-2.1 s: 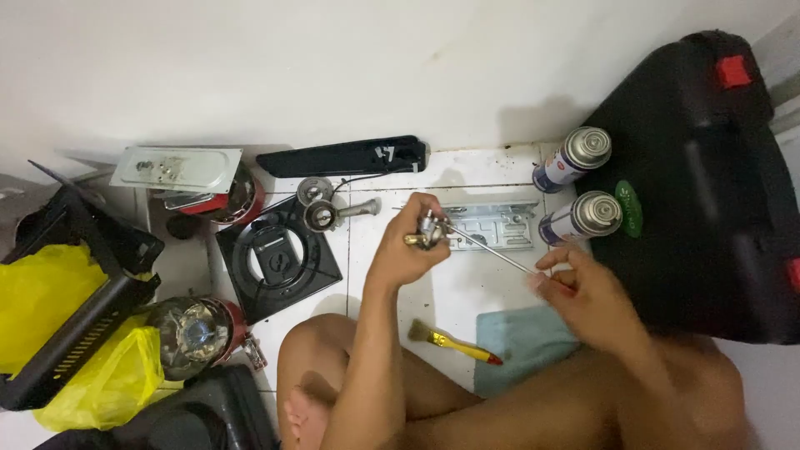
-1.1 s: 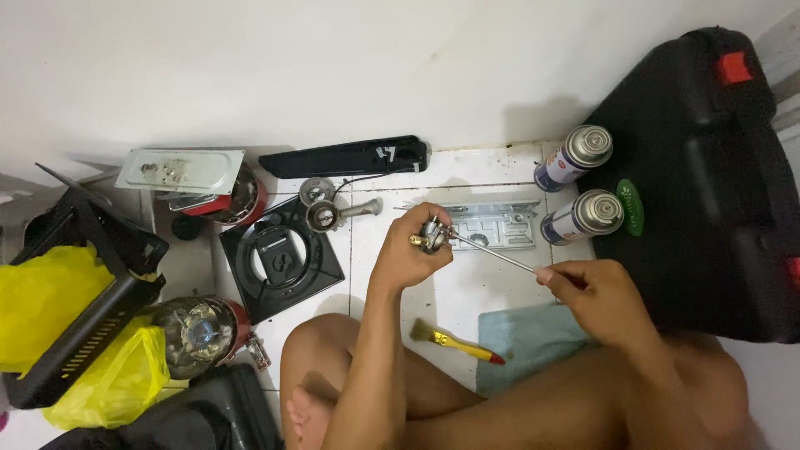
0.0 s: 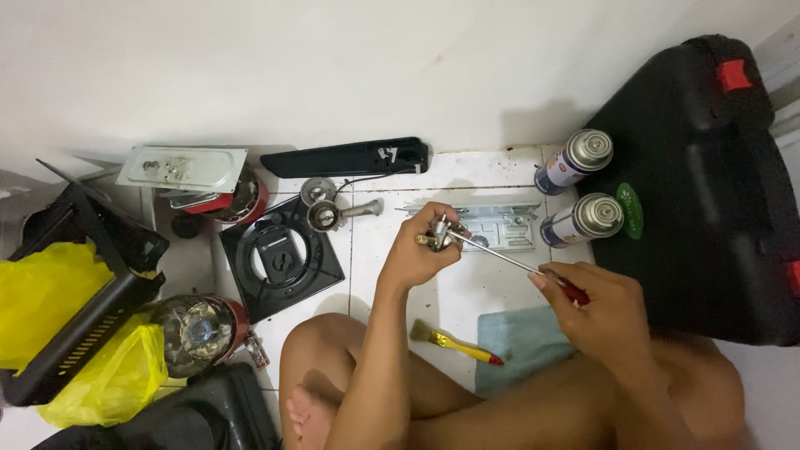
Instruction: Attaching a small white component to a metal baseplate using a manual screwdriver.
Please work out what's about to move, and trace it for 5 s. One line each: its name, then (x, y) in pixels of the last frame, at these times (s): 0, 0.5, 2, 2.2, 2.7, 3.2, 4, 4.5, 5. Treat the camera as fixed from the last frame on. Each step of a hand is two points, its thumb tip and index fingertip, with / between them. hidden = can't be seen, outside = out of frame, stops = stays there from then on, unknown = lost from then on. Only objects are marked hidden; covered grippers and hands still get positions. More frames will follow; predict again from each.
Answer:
silver metal gas valve assembly: (439, 234) (436, 233) (442, 241) (442, 240) (431, 235) (419, 228) (425, 231) (430, 235) (423, 231)
red-handled screwdriver: (520, 265) (518, 265) (523, 273) (522, 271) (510, 260) (503, 250) (511, 249) (519, 255) (508, 255)
left hand: (460, 247)/(460, 221) (456, 246)/(456, 220) (457, 256)/(462, 229) (457, 256)/(461, 230) (447, 254)/(447, 226) (439, 245)/(441, 217) (441, 247)/(444, 219) (445, 250)/(450, 222) (441, 246)/(444, 218)
right hand: (538, 280)/(538, 272) (536, 279)/(538, 270) (552, 281)/(547, 296) (547, 282)/(545, 290) (533, 265)/(542, 272) (541, 263)/(535, 250) (541, 270)/(552, 256) (550, 255)/(552, 284) (526, 269)/(533, 255)

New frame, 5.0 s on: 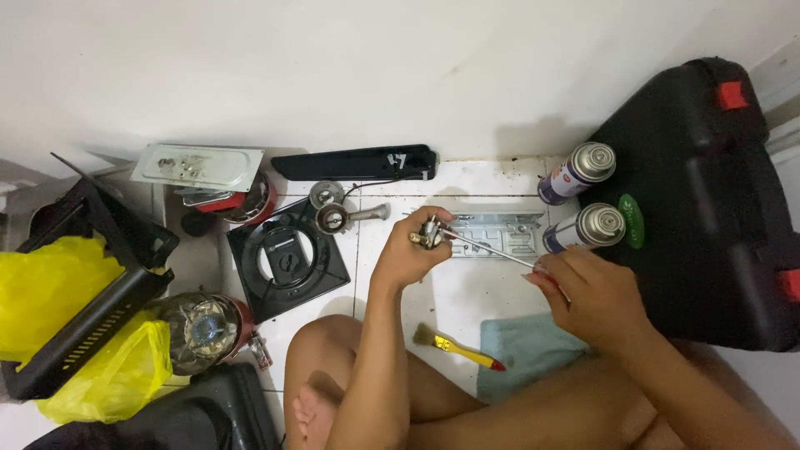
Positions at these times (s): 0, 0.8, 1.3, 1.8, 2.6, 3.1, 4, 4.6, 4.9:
red-handled screwdriver: (514, 259) (520, 255) (522, 258) (522, 264) (522, 251) (523, 241) (522, 237) (525, 247) (516, 252)
right hand: (531, 273)/(538, 259) (561, 267)/(557, 260) (561, 275)/(561, 262) (558, 278)/(556, 268) (544, 275)/(563, 249) (540, 240)/(555, 245) (539, 240)/(549, 237) (549, 244)/(550, 252) (536, 259)/(528, 247)

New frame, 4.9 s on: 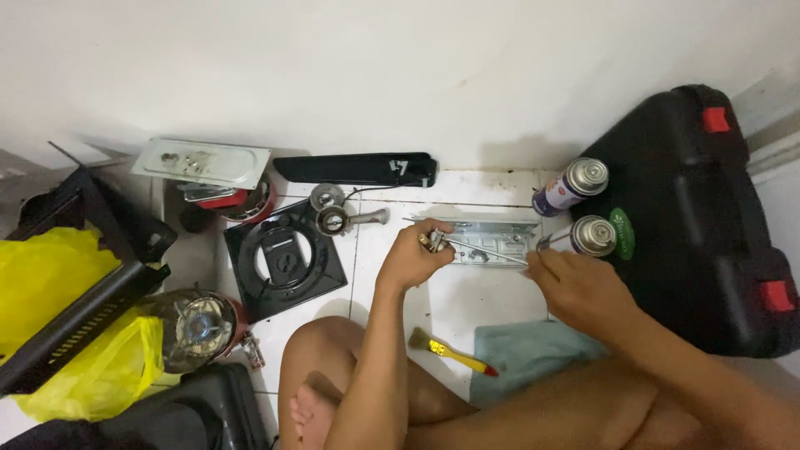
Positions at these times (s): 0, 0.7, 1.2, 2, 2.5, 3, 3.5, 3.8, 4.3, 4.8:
silver metal gas valve assembly: (435, 240) (442, 244) (435, 240) (440, 244) (435, 240) (438, 244) (440, 248) (441, 250) (428, 232) (494, 256)
red-handled screwdriver: (515, 260) (521, 268) (515, 259) (521, 265) (517, 265) (519, 269) (520, 266) (524, 271) (543, 239) (539, 241)
left hand: (454, 257)/(449, 234) (457, 261)/(460, 237) (451, 257)/(451, 233) (455, 262)/(460, 237) (454, 256)/(457, 234) (453, 263)/(463, 237) (455, 266)/(463, 241) (456, 268)/(463, 243) (413, 232)/(432, 205) (508, 283)/(503, 231)
right hand: (534, 267)/(527, 256) (543, 273)/(540, 292) (537, 270)/(525, 255) (548, 276)/(542, 270) (533, 286)/(532, 266) (534, 283)/(535, 264) (545, 278)/(544, 267) (541, 269)/(543, 295) (539, 256)/(540, 246) (510, 264)/(523, 256)

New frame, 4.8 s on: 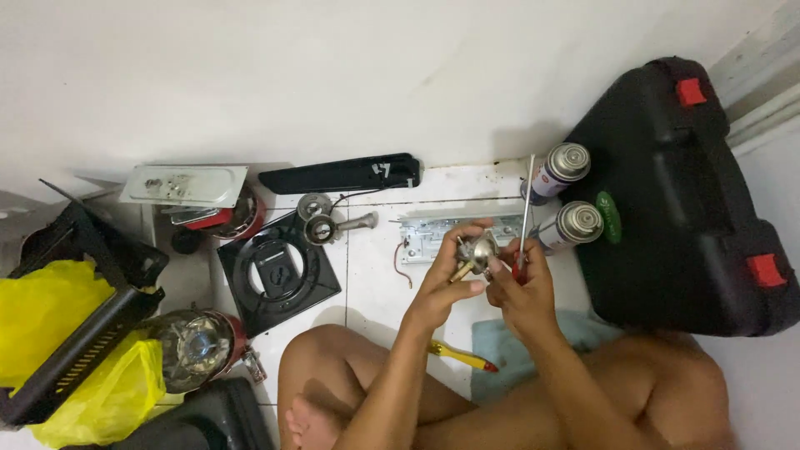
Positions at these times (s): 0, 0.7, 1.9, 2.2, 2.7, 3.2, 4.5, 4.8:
silver metal gas valve assembly: (476, 252) (453, 252) (402, 236) (398, 238) (397, 239) (397, 243) (402, 241) (403, 241)
red-handled screwdriver: (522, 233) (495, 235) (467, 277) (467, 280) (465, 279) (468, 279) stops
left hand: (487, 281)/(479, 227) (472, 257)/(465, 230) (391, 227)/(399, 211) (415, 243)/(399, 216) (416, 246)/(400, 217) (413, 254)/(410, 230) (415, 254)/(418, 235) (415, 255)/(418, 234)
right hand: (496, 259)/(509, 250) (483, 269)/(484, 256) (483, 302)/(476, 291) (482, 306)/(478, 294) (482, 308)/(478, 295) (490, 304)/(485, 288) (479, 307)/(482, 295) (480, 306)/(482, 297)

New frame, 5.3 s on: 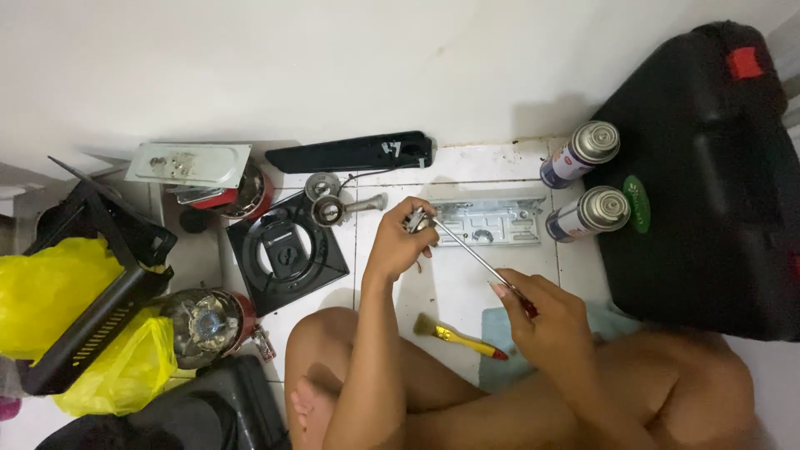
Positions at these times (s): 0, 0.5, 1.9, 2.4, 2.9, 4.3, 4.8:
silver metal gas valve assembly: (416, 221) (422, 224) (431, 227) (430, 227) (433, 222) stops
red-handled screwdriver: (486, 265) (487, 267) (493, 270) (493, 273) (501, 275) (493, 276) (490, 275)
left hand: (432, 237)/(435, 216) (441, 239)/(443, 221) (437, 248)/(439, 222) (435, 246)/(437, 220) (438, 240)/(442, 215) (451, 245)/(454, 214) (446, 238)/(448, 213)
right hand: (501, 291)/(500, 272) (500, 294)/(500, 273) (506, 293)/(506, 286) (507, 287)/(496, 293) (507, 286)/(502, 285) (510, 303)/(508, 280) (505, 300)/(498, 277)

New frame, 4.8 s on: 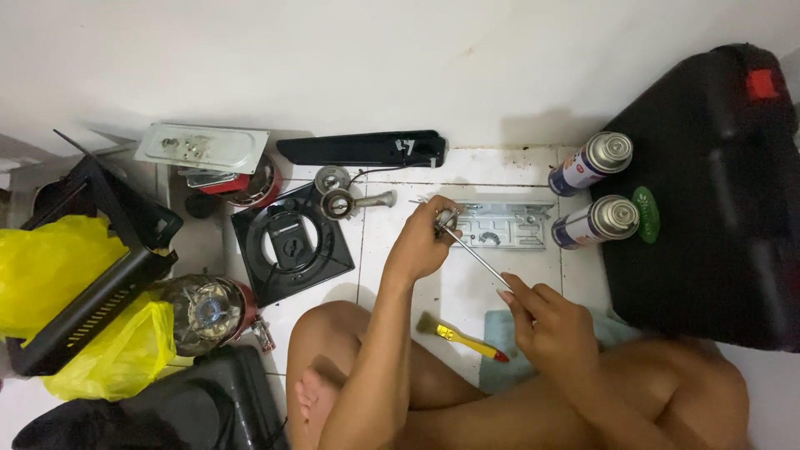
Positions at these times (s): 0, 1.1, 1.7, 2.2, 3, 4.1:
silver metal gas valve assembly: (445, 222) (441, 224) (435, 220) (439, 222) (433, 215) (430, 216)
right hand: (510, 299)/(504, 275) (509, 298)/(518, 278) (512, 292)/(512, 278) (519, 277)/(508, 298) (525, 283)/(517, 265) (517, 281)/(512, 263)

